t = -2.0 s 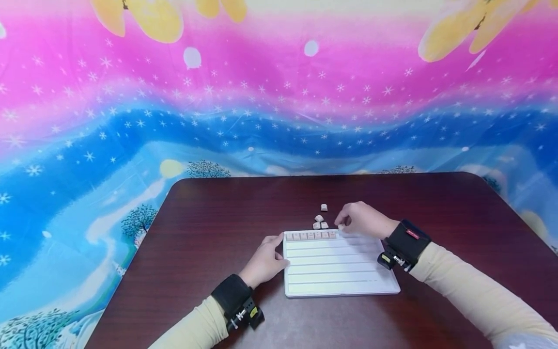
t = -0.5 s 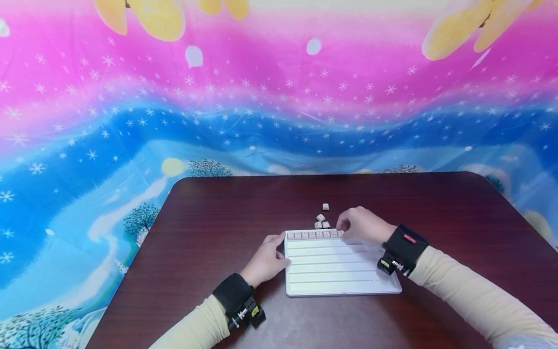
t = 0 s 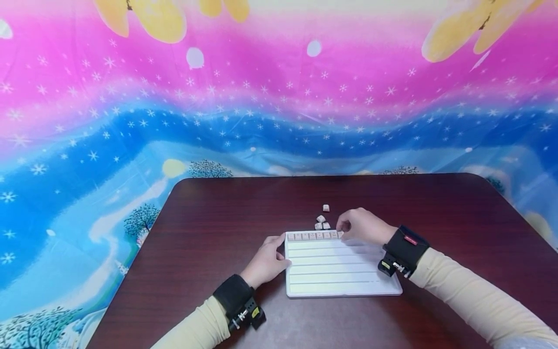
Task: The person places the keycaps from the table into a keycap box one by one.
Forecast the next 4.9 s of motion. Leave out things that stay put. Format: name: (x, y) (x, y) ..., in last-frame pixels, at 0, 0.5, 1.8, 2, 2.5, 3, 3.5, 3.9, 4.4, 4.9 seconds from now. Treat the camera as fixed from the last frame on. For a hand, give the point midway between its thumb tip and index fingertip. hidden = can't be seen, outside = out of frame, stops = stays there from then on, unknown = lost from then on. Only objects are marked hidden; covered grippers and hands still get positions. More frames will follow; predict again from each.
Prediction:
small cream keycap: (326, 207) (326, 207) (326, 208) (325, 208) (326, 207) (329, 205) (339, 212) (348, 226) (348, 234) (347, 233)
right hand: (343, 238) (342, 238) (325, 207) (325, 208) (328, 209) (331, 208) (340, 215) (349, 229) (351, 238) (351, 238)

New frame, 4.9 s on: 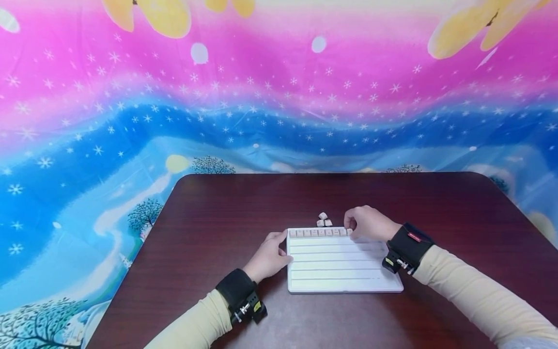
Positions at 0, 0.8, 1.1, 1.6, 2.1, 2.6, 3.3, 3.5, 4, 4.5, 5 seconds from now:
small cream keycap: (323, 216) (323, 216) (323, 216) (323, 216) (323, 216) (322, 216) (323, 213) (325, 211) (333, 215) (348, 218) (358, 226)
right hand: (353, 236) (353, 235) (353, 222) (336, 203) (324, 215) (325, 217) (327, 215) (327, 214) (334, 217) (349, 221) (359, 229)

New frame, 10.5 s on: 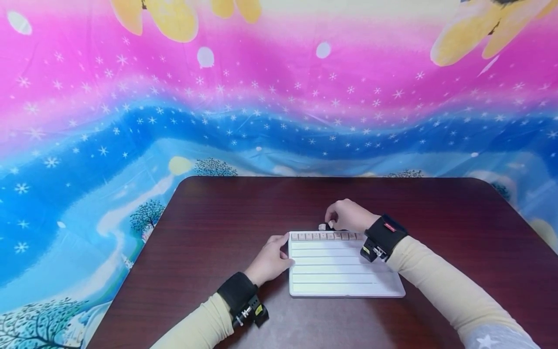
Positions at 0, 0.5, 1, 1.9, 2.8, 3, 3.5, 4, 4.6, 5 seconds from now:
small cream keycap: (331, 224) (335, 221) (344, 220) (368, 233) stops
right hand: (332, 226) (336, 223) (346, 221) (371, 237) (368, 237) (368, 237) (368, 238) (360, 214) (329, 222) (324, 227)

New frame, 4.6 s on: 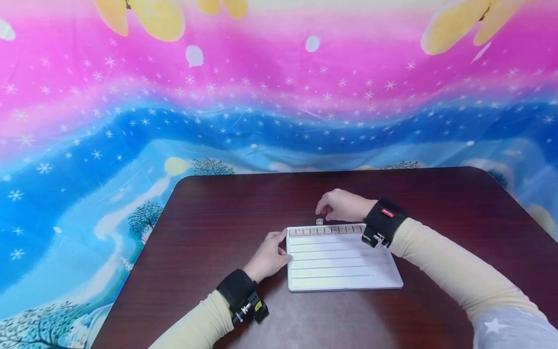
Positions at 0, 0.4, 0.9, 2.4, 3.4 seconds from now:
small cream keycap: (319, 222) (319, 222) (318, 221) (351, 211) (371, 226)
right hand: (325, 217) (321, 222) (321, 223) (353, 215) (374, 231)

